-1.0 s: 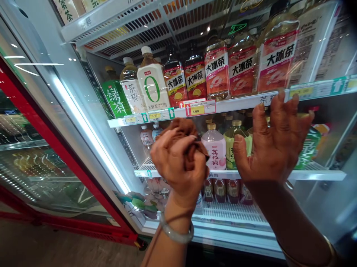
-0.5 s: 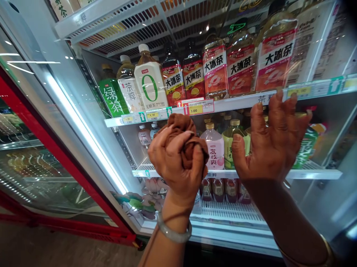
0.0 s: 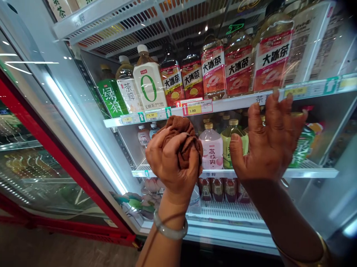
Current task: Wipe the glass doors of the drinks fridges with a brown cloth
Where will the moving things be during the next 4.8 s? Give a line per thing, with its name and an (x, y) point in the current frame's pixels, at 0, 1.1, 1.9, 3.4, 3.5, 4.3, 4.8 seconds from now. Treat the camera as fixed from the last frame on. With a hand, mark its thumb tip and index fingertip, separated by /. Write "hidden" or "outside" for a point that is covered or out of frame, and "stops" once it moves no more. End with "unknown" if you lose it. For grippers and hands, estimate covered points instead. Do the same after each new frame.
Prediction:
brown cloth: (181, 137) (219, 139) (244, 145) (223, 134) (241, 147) (217, 133) (231, 133)
left hand: (194, 146)/(192, 137) (234, 149)/(244, 144) (261, 159)/(272, 154) (239, 151)/(247, 144) (259, 159)/(270, 154) (229, 143)/(234, 134) (247, 152)/(255, 144)
right hand: (233, 139)/(257, 106) (261, 129)/(291, 87) (274, 129)/(314, 85) (272, 128)/(312, 85) stops

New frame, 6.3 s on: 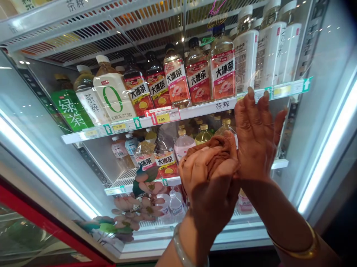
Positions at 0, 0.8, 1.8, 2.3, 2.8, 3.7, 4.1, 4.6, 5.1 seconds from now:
brown cloth: (212, 154) (171, 140) (205, 157) (207, 160) (180, 148) (158, 145) (187, 148) (167, 147) (157, 148)
left hand: (227, 167)/(232, 159) (183, 151)/(183, 143) (220, 166)/(227, 162) (222, 169)/(228, 164) (192, 160)/(196, 155) (167, 153)/(166, 146) (197, 159)/(202, 155) (177, 154)/(178, 148) unknown
right hand: (230, 133)/(240, 99) (225, 134)/(240, 99) (226, 133)/(240, 100) (228, 134)/(239, 99) (225, 135)/(239, 99) (225, 135)/(239, 100) (221, 137)/(236, 103) (215, 140)/(229, 109) (214, 143)/(224, 112)

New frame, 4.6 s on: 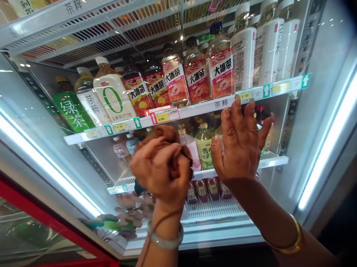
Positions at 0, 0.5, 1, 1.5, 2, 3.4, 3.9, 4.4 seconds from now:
brown cloth: (167, 145) (157, 147) (146, 148) (161, 150) (166, 142) (182, 149) (173, 145) (163, 150)

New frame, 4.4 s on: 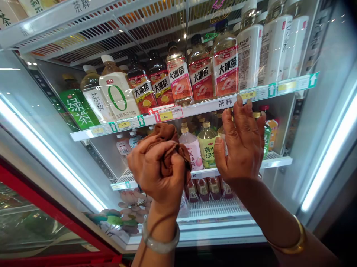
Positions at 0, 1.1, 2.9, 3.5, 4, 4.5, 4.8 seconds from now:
brown cloth: (167, 147) (169, 148) (290, 117) (313, 102) (292, 119) (295, 119) (296, 120)
left hand: (174, 152)/(174, 145) (175, 153)/(176, 146) (241, 166)/(243, 103) (236, 147)/(219, 111) (235, 141)/(217, 109) (236, 137)/(223, 107) (246, 142)/(238, 112)
right hand: (218, 139)/(226, 109) (218, 140)/(228, 109) (293, 128)/(299, 100) (271, 125)/(285, 101) (261, 138)/(265, 125) (266, 138)/(270, 126) (268, 137)/(269, 124)

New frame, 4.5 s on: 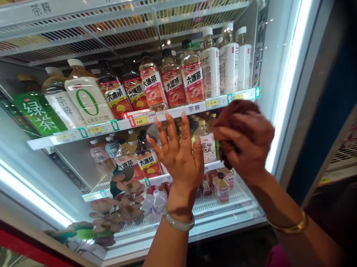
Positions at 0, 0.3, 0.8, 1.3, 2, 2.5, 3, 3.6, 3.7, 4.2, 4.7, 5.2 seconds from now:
brown cloth: (237, 125) (237, 125) (253, 119) (268, 117) (242, 127) (259, 127) (260, 130) (240, 151) (238, 153) (240, 160) (244, 159) (232, 162)
left hand: (195, 140)/(183, 115) (204, 144)/(195, 120) (214, 147)/(207, 123) (213, 147)/(206, 123) (219, 150)/(216, 124) (225, 152)/(226, 129) (226, 153)/(227, 131) (222, 166)/(218, 146) (220, 169)/(217, 150) (221, 172)/(216, 154) (218, 175)/(214, 155) (210, 178)/(205, 159)
right hand: (221, 140)/(221, 130) (222, 139)/(220, 129) (236, 132)/(236, 120) (253, 126)/(256, 114) (228, 144)/(227, 137) (244, 139)/(245, 130) (241, 143)/(243, 134) (233, 163)/(231, 155) (233, 166)/(230, 159) (234, 174)/(232, 168) (234, 174)/(233, 166) (225, 177)/(222, 170)

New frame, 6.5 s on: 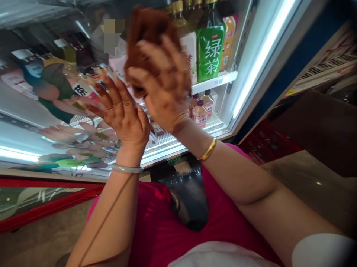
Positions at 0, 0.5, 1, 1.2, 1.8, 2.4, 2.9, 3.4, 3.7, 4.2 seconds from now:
brown cloth: (152, 45) (115, 48) (120, 29) (110, 71) hidden hidden hidden hidden hidden hidden
right hand: (143, 89)/(139, 65) (147, 147)/(144, 130) (114, 74)/(102, 44) (112, 106)/(93, 98) unknown

